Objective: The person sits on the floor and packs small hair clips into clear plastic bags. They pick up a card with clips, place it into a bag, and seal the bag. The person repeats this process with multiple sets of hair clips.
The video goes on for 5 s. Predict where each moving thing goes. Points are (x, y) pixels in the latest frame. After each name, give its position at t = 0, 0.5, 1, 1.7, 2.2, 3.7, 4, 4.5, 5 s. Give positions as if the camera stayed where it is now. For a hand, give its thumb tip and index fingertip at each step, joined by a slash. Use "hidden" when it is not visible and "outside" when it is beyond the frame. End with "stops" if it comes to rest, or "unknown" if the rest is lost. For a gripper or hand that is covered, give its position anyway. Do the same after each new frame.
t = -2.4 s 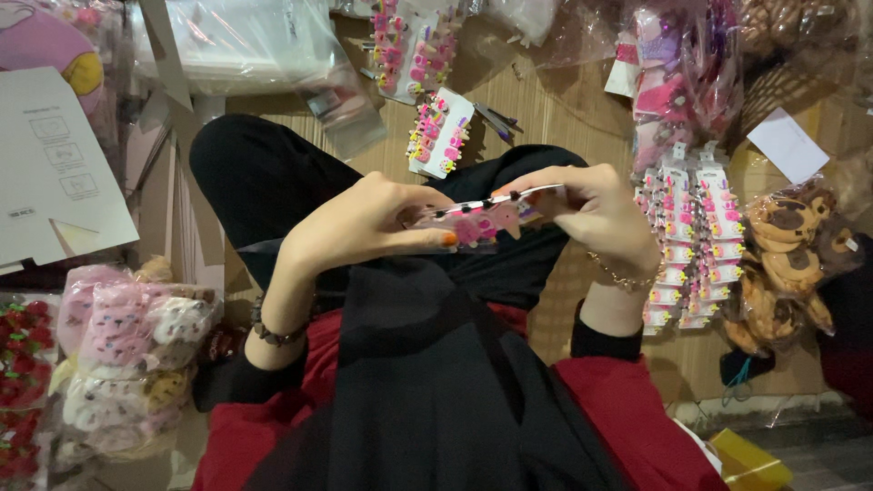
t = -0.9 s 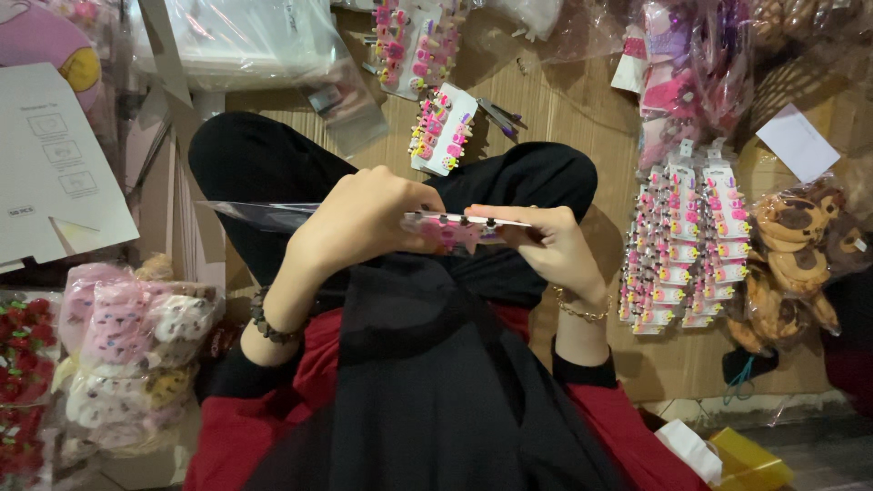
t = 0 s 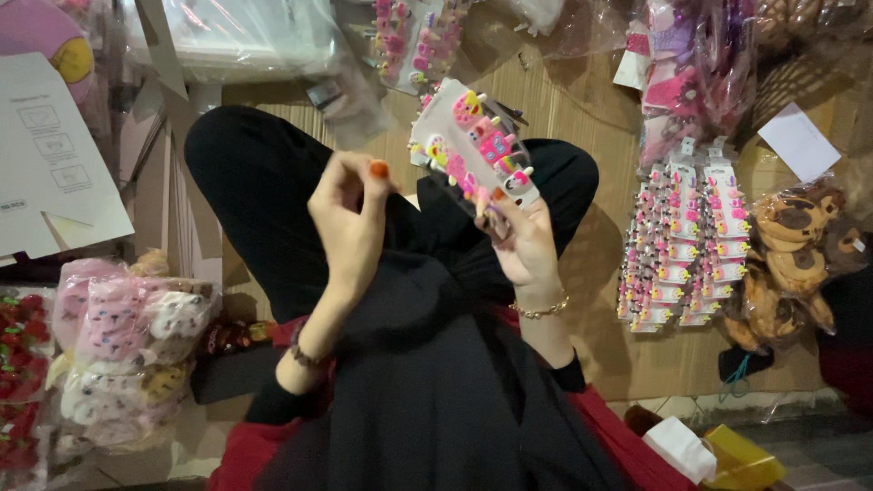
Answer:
white card of pink hair clips: (472, 153) (424, 172) (425, 170) (421, 162) (419, 163) (427, 187) (434, 189) stops
clear plastic bag: (416, 120) (366, 130) (361, 130) (348, 132) (350, 133) (367, 128) (372, 127) (382, 135) (381, 134)
left hand: (381, 162)/(377, 186) (406, 144)/(386, 81) (416, 155)/(394, 84) (436, 153)/(415, 129) (431, 147)/(407, 129) (438, 150)/(423, 135) (445, 156)/(432, 143) (466, 176)/(439, 135) (455, 165)/(434, 141)
right hand: (493, 196)/(493, 174) (473, 208)/(474, 193) (472, 210)/(476, 205) (473, 212)/(484, 209) (472, 210)/(484, 220) (465, 211)/(473, 217) (460, 205)/(477, 215) (455, 210)/(474, 215) (459, 216)/(480, 214)

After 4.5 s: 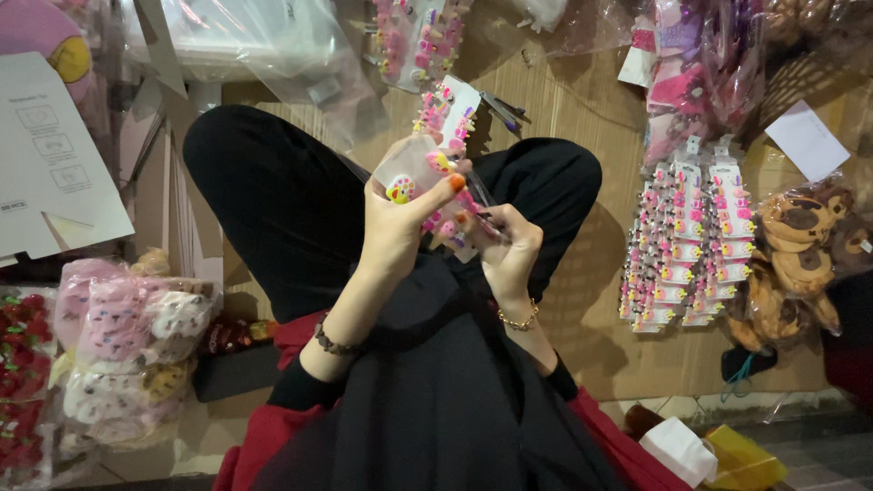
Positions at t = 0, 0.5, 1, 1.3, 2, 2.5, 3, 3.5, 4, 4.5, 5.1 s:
white card of pink hair clips: (435, 196) (435, 197) (436, 197) (445, 199) (437, 181) (455, 170) (449, 181) (475, 198) (483, 211) (481, 219) (482, 244)
clear plastic bag: (379, 139) (378, 138) (374, 134) (389, 142) (386, 133) (415, 141) (423, 147) (443, 174) (456, 198) (458, 208) (455, 235)
left hand: (463, 182)/(437, 140) (453, 170)/(432, 145) (461, 189)/(445, 139) (477, 192)/(462, 140) (454, 157)/(438, 140) (426, 166)/(417, 139) (478, 189)/(442, 159) (418, 162)/(361, 110) (438, 178)/(446, 177) (448, 183)/(443, 188) (467, 245)/(471, 224)
right hand: (454, 213)/(473, 218) (457, 221)/(479, 218) (451, 221)/(471, 240) (473, 208)/(478, 221) (475, 213)/(474, 218) (467, 214)/(473, 199) (453, 222)/(472, 205) (521, 217)/(516, 206) (523, 222)/(517, 212) (521, 233)/(523, 227) (514, 253)/(523, 247)

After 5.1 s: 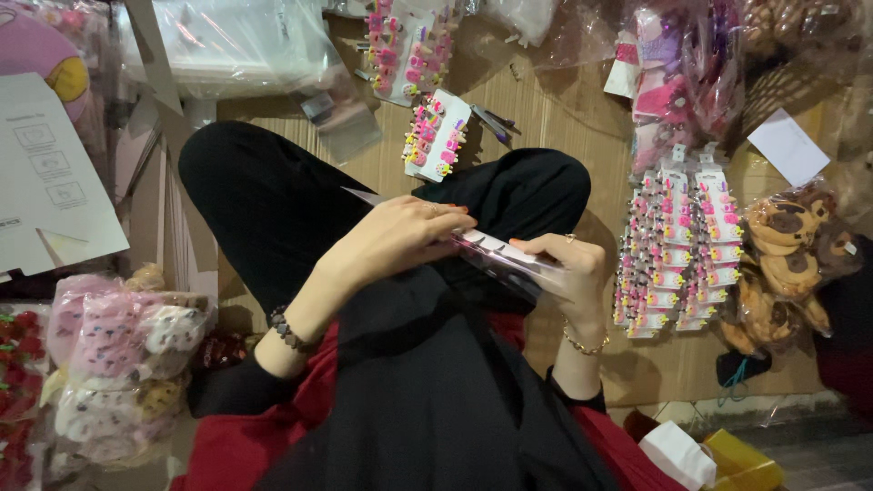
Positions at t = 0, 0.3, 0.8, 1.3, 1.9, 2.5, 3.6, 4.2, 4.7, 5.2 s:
white card of pink hair clips: (477, 248) (480, 255) (482, 256) (474, 252) (437, 194) (429, 193) (454, 222) (457, 225) (444, 240) (451, 199)
clear plastic bag: (450, 240) (447, 248) (445, 249) (451, 245) (424, 183) (419, 187) (455, 226) (457, 229) (448, 239) (451, 199)
left hand: (462, 249)/(466, 229) (464, 262)/(459, 244) (465, 268)/(462, 250) (470, 254)/(483, 201) (398, 169)/(365, 123) (417, 175)/(384, 135) (419, 176)/(431, 166) (411, 177)/(411, 180) (417, 209)/(417, 205) (334, 141)/(330, 115)
right hand: (508, 256)/(518, 250) (499, 266)/(498, 244) (494, 260)/(497, 253) (483, 251)/(492, 239) (481, 226)/(470, 217) (436, 230)/(450, 227) (495, 258)/(492, 246) (487, 249)/(480, 239) (494, 251)/(495, 240) (508, 224)/(513, 235)

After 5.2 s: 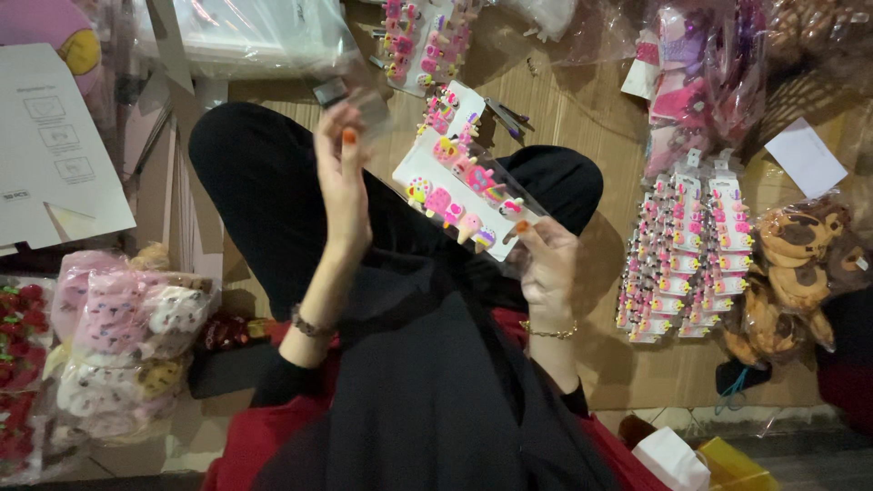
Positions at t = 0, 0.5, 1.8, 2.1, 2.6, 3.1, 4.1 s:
white card of pink hair clips: (462, 194) (444, 184) (432, 178) (435, 176) (440, 178) (431, 175) (284, 196)
clear plastic bag: (462, 194) (444, 184) (435, 180) (437, 180) (443, 183) (433, 179) (285, 195)
left hand: (350, 129)/(345, 102) (441, 162)/(415, 107) (438, 176)/(442, 125) (448, 175)/(443, 133) (468, 181)/(464, 141) (445, 175)/(452, 137) (282, 201)/(273, 167)
right hand: (519, 221)/(523, 233) (492, 215)/(496, 234) (469, 228)/(475, 228) (464, 230)/(475, 229) (465, 231)/(476, 225) (471, 239)/(479, 233) (373, 239)/(382, 229)

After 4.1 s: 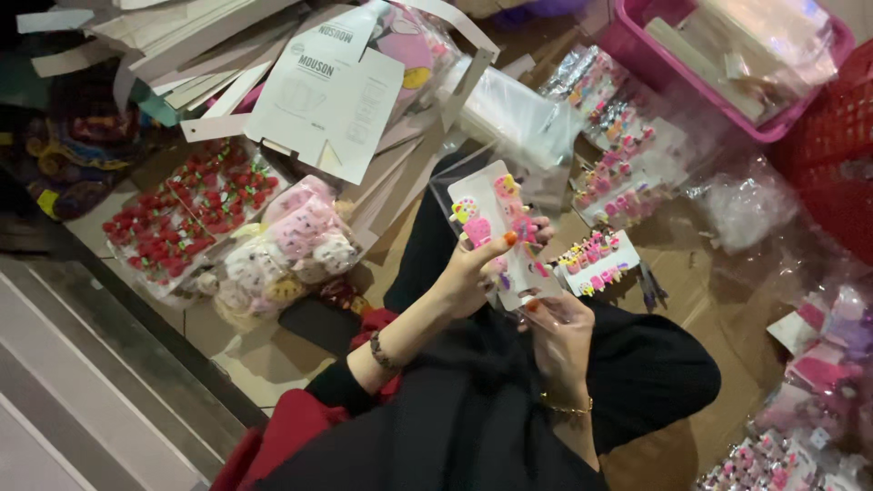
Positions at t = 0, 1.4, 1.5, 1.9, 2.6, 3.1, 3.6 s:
white card of pink hair clips: (501, 232) (547, 259) (540, 260) (494, 293) (488, 221) (492, 228) (484, 254)
clear plastic bag: (502, 232) (562, 266) (558, 266) (519, 306) (507, 217) (510, 224) (502, 226)
left hand: (520, 235)/(524, 212) (502, 197)/(495, 201) (487, 207)/(485, 207) (437, 199)/(440, 241) (416, 170)/(439, 209) (400, 177)/(431, 178) (444, 203)/(469, 236)
right hand: (525, 301)/(533, 299) (661, 293)/(621, 280) (664, 284)/(614, 277) (609, 331)/(556, 323) (540, 272)/(560, 206) (548, 230)/(552, 190) (520, 227)/(505, 224)

